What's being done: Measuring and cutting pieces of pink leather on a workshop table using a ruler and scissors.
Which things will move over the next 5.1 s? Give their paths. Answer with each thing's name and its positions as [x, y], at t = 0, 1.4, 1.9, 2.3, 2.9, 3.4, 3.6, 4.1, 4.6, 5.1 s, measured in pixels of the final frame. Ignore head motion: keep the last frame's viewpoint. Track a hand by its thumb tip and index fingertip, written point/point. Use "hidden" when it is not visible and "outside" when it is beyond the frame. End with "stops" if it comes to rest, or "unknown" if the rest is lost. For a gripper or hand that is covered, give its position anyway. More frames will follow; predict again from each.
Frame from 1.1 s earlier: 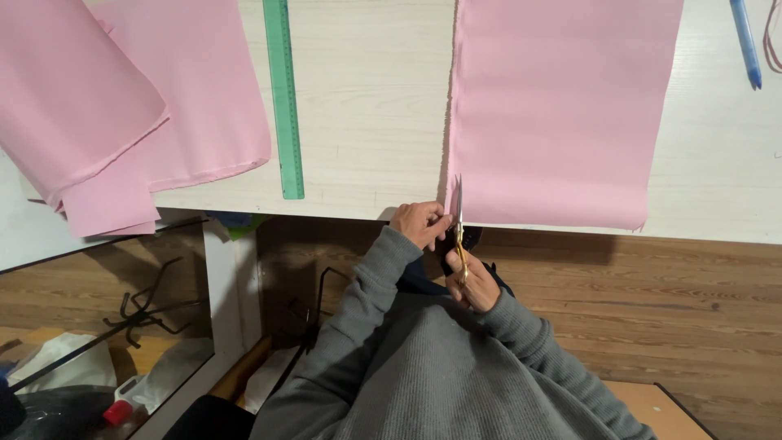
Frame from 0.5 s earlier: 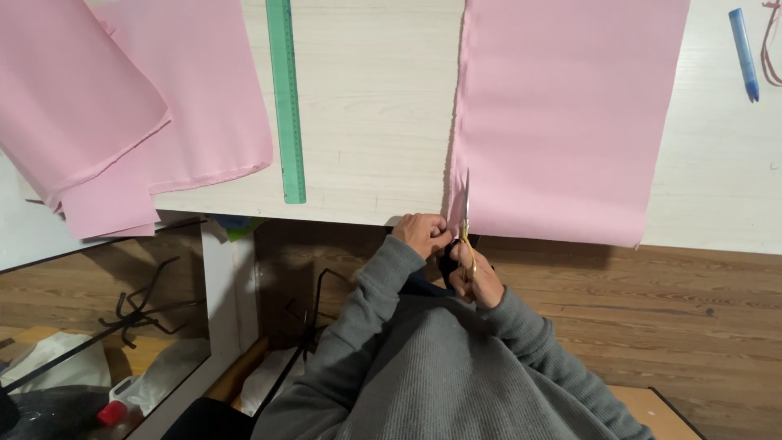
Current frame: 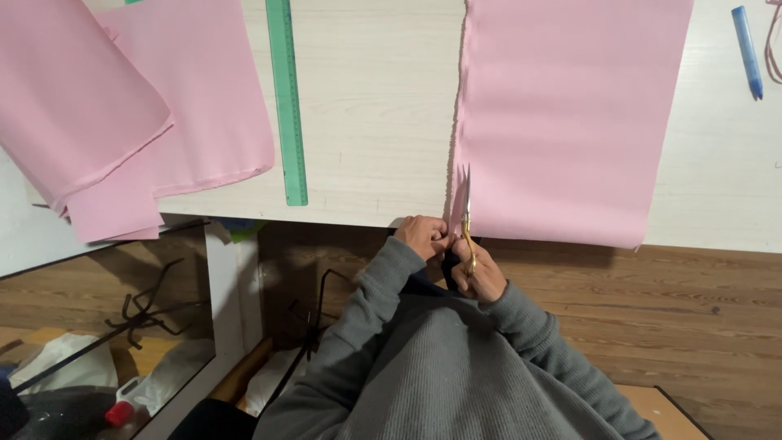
gold-handled scissors: [467, 222] [470, 206] [466, 207] [466, 204] [471, 184] [468, 183] [466, 188] [463, 175] [453, 164] [431, 171]
left hand: [449, 239]/[442, 243] [449, 249]/[436, 246] [463, 264]/[463, 218] [470, 262]/[467, 216] [470, 265]/[468, 221] [471, 264]/[465, 219] [465, 237]/[458, 200] [451, 218]/[464, 185] [433, 214]/[451, 176] [438, 232]/[443, 187]
right hand: [465, 241]/[446, 254] [466, 222]/[455, 239] [469, 218]/[448, 237] [465, 215]/[446, 229] [470, 194]/[450, 219] [473, 190]/[452, 220] [472, 195]/[447, 226] [457, 178]/[445, 212] [442, 166]/[430, 198] [424, 184]/[411, 203]

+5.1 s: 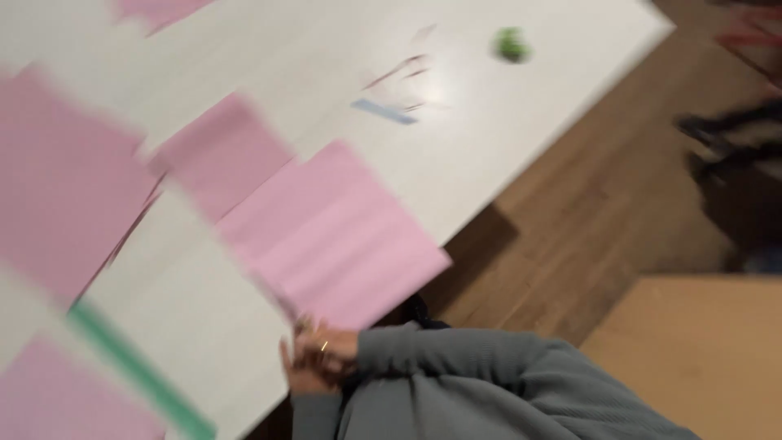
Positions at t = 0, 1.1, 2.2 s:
gold-handled scissors: [302, 323] [318, 333] [308, 321]
left hand: [352, 356]/[323, 323] [376, 364]/[342, 333] [383, 366]/[353, 336]
right hand: [303, 338]/[309, 357] [324, 346]/[339, 365] [312, 329]/[316, 350]

